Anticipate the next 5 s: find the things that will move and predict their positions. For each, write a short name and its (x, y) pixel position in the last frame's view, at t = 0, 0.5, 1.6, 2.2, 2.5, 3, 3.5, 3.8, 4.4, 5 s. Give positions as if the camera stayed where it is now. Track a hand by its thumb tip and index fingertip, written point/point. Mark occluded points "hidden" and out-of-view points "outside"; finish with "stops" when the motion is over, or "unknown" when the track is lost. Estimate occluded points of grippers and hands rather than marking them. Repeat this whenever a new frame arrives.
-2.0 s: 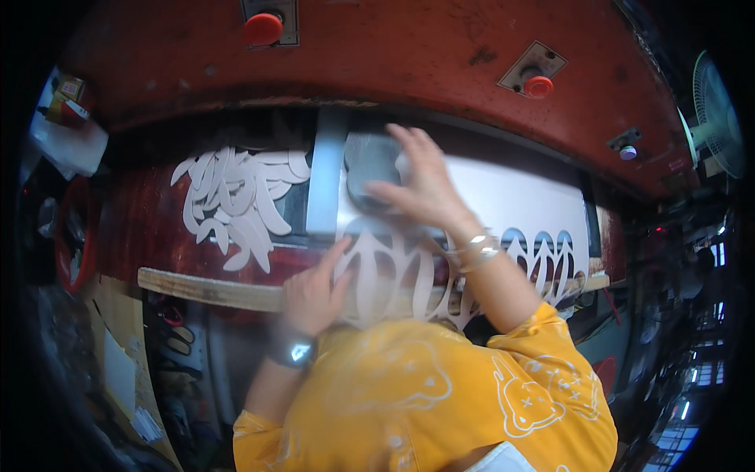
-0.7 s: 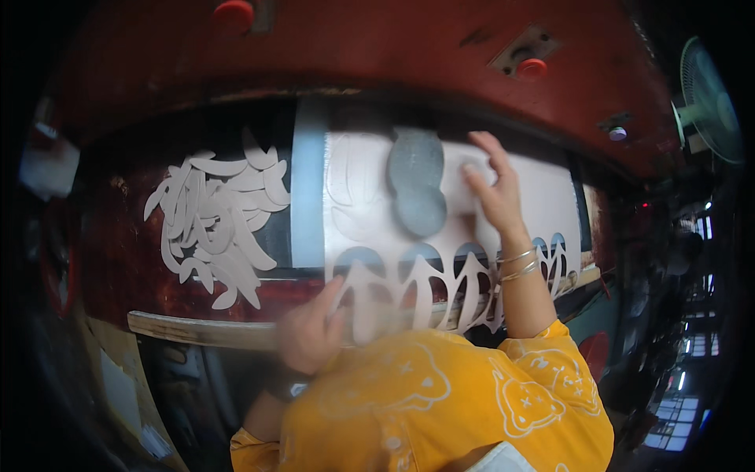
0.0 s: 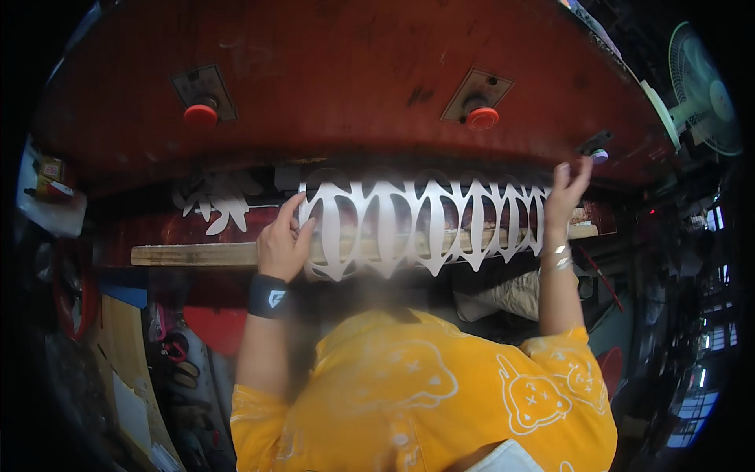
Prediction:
gray metal cutting die: hidden hidden (422, 125) (427, 135) (426, 146) (426, 146) (426, 146) (426, 146) (453, 126) (463, 137)
large pale pink sheet: (419, 212) (419, 219) (414, 167) (414, 167) (423, 186) (434, 208) (438, 214) (433, 193) (424, 180) (424, 181)
red sliding press table with wooden edge: (342, 234) (348, 235) (348, 220) (347, 221) (361, 226) (378, 236) (387, 238) (383, 235) stops
left hand: (311, 224)/(302, 196) (309, 220)/(301, 195) (320, 247)/(314, 219) (318, 246)/(311, 212) (315, 237)/(307, 207) (308, 226)/(301, 201) (302, 220)/(293, 195) (302, 226)/(294, 200) (301, 245)/(294, 220) (303, 246)/(295, 220)
right hand: (555, 163)/(573, 156) (444, 257)/(450, 230) (407, 138)/(409, 106) (430, 130)/(437, 106) (583, 87)/(607, 98) (501, 216)/(502, 200) (468, 256)/(469, 233) (477, 218)/(475, 207) (441, 136)/(444, 105) (458, 133)/(468, 113)

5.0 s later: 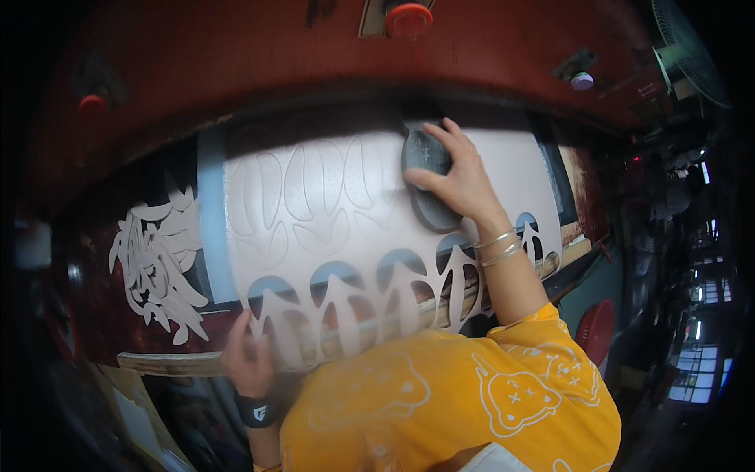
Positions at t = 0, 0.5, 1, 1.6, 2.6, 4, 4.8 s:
gray metal cutting die: (429, 172) (434, 194) (434, 194) (434, 194) (470, 163) hidden (477, 152)
large pale pink sheet: (383, 230) (390, 249) (391, 255) (392, 243) (393, 228) (391, 258) (399, 225)
red sliding press table with wooden edge: (336, 307) (340, 305) (355, 299) (357, 300) (355, 306) (382, 289) (360, 289)
left hand: (263, 337)/(247, 313) (254, 325)/(245, 304) (248, 318)/(240, 300) (246, 316)/(238, 298) (250, 335)/(243, 317) (240, 307)/(238, 310) (246, 322)/(243, 326)
right hand: (422, 170)/(435, 133) (616, 122)/(635, 130) (459, 297)/(462, 284) (472, 286)/(473, 272) (456, 166)/(463, 127) (475, 301)/(482, 276) (468, 188)/(480, 149)

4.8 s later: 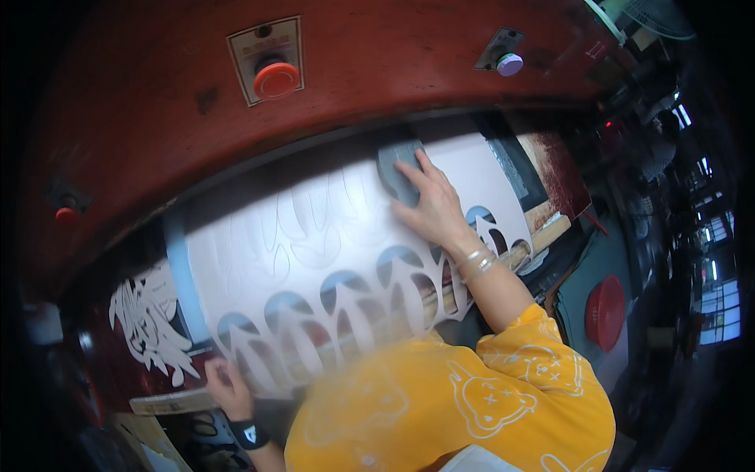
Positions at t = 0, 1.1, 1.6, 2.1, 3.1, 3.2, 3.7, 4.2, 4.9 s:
gray metal cutting die: (402, 168) (452, 168) hidden hidden (455, 143) (470, 140) (472, 147) (470, 146) (467, 165)
large pale pink sheet: (348, 254) (350, 262) (360, 281) (364, 275) (359, 225) (358, 229) (360, 220) (360, 220) (366, 227)
red sliding press table with wooden edge: (330, 319) (336, 320) (346, 305) (365, 303) (366, 303) (366, 303) (366, 303) (366, 303) (358, 295)
left hand: (229, 361)/(227, 365) (229, 362)/(228, 366) (224, 352)/(225, 363) (218, 346)/(220, 358) (223, 364)/(225, 377) (223, 365)/(225, 379) (222, 364)/(224, 377) (220, 362)/(222, 375) (182, 349)/(178, 351)
right hand: (402, 204)/(407, 163) (509, 137)/(529, 119) (553, 158)/(574, 142) (452, 297)/(455, 268) (462, 182)/(462, 151) (474, 180)/(476, 151) (479, 183)/(480, 159) (475, 183)/(477, 158) (512, 212)/(510, 208)

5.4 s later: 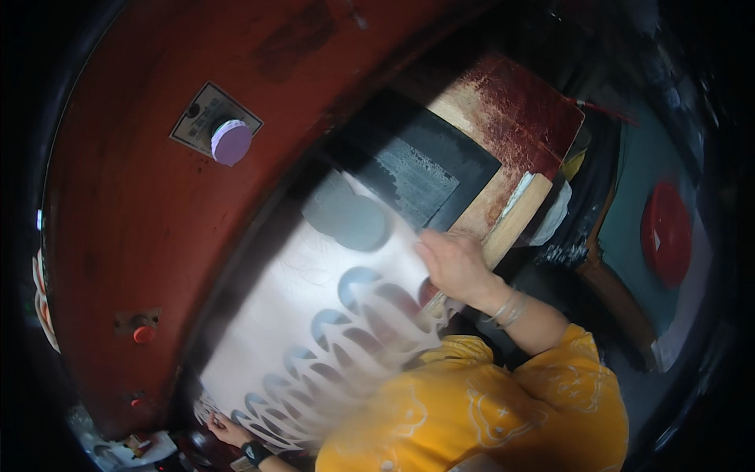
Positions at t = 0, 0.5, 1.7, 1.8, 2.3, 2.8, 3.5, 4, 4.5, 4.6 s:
gray metal cutting die: (346, 212) (346, 212) hidden hidden (346, 205) (389, 191) (419, 197) stops
large pale pink sheet: (321, 313) (331, 321) (334, 327) (332, 330) (317, 329) (314, 316) (309, 340) (307, 327) stops
red sliding press table with wooden edge: (348, 360) (358, 335) (337, 305) (335, 307) (355, 318) (379, 343) stops
bunch of small pink cutouts: hidden hidden hidden hidden hidden hidden hidden (402, 308) (366, 269) (358, 271)
left hand: (217, 414)/(211, 411) (332, 387)/(327, 393) (324, 370)/(323, 378) (325, 370)/(323, 376) (333, 393)/(322, 387) (251, 436)/(240, 432) (223, 440)/(216, 433) (390, 316)/(382, 295) (372, 281)/(360, 253) (352, 287)/(345, 254)
right hand: (416, 248)/(429, 252) (395, 202)/(412, 147) (460, 263)/(457, 236) (459, 261)/(456, 233) (380, 220)/(373, 178) (414, 224)/(407, 190) (453, 312)/(460, 317) (427, 296)/(419, 303) (391, 272)/(383, 286) (397, 269)/(384, 277)

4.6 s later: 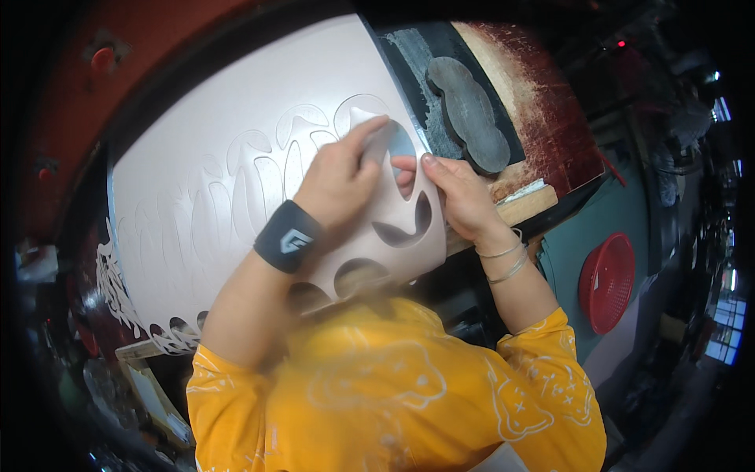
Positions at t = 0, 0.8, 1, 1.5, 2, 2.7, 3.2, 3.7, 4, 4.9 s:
large pale pink sheet: (269, 186) (263, 195) (266, 201) (257, 205) (231, 221) (207, 223) (191, 240) (180, 250) (173, 254) (141, 268)
bunch of small pink cutouts: (375, 144) (304, 199) (343, 213) (286, 236) (233, 265) (254, 253) (203, 284) (203, 277) (130, 303) (144, 300)
left hand: (362, 157)/(368, 121) (305, 217)/(300, 168) (336, 231)/(335, 180) (277, 260)/(278, 220) (235, 279)/(215, 242) (257, 281)/(245, 235) (204, 293)/(189, 263) (205, 285)/(191, 261) (140, 298)/(122, 280) (149, 308)/(138, 287)
right hand: (423, 161)/(397, 167) (409, 191)/(374, 204) (417, 195)/(374, 199) (316, 243)/(309, 249) (266, 276)/(260, 272) (259, 262)/(274, 277) (200, 290)/(199, 288) (204, 292)/(207, 287) (207, 334)/(203, 308) (154, 291)/(157, 299)

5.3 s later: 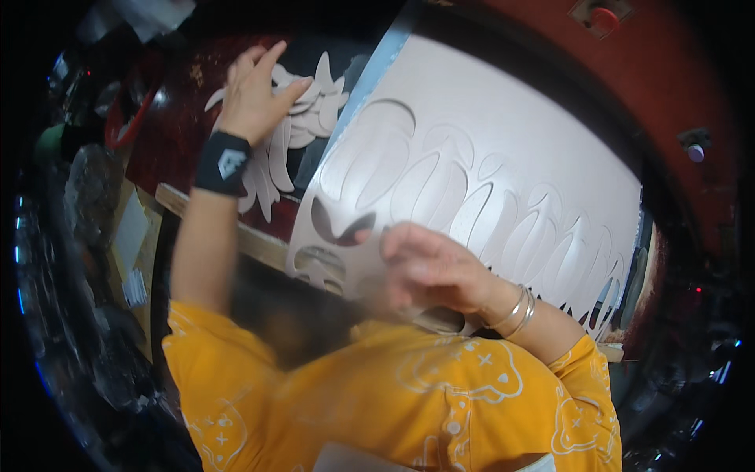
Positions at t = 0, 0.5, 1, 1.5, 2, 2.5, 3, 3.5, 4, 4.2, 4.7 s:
large pale pink sheet: (472, 201) (500, 191) (503, 188) (485, 195) (501, 196) (513, 186) (523, 188) (521, 191) (509, 194) (509, 200) (533, 214)
bunch of long curved pink cutouts: hidden (386, 97) (411, 142) (512, 106) (460, 3) (435, 152) (437, 152) (509, 179) (495, 176) (563, 131) (503, 151)
left hand: (301, 80)/(282, 49) (361, 91)/(386, 104) (380, 113)/(396, 110) (364, 114)/(386, 118) (360, 130)/(376, 120) (373, 117)/(411, 133) (401, 141)/(434, 141) (415, 163)/(437, 144) (428, 190)/(446, 173) (453, 217)/(472, 193) (439, 137)/(471, 172)
right hand: (405, 265)/(388, 254) (391, 95)/(398, 77) (392, 164)/(420, 132) (459, 112)/(456, 94) (498, 72)/(499, 70) (457, 155)/(450, 126) (455, 188)/(462, 168) (506, 202)/(508, 173) (490, 181)/(509, 167) (570, 132)/(589, 129) (502, 187)/(512, 164)

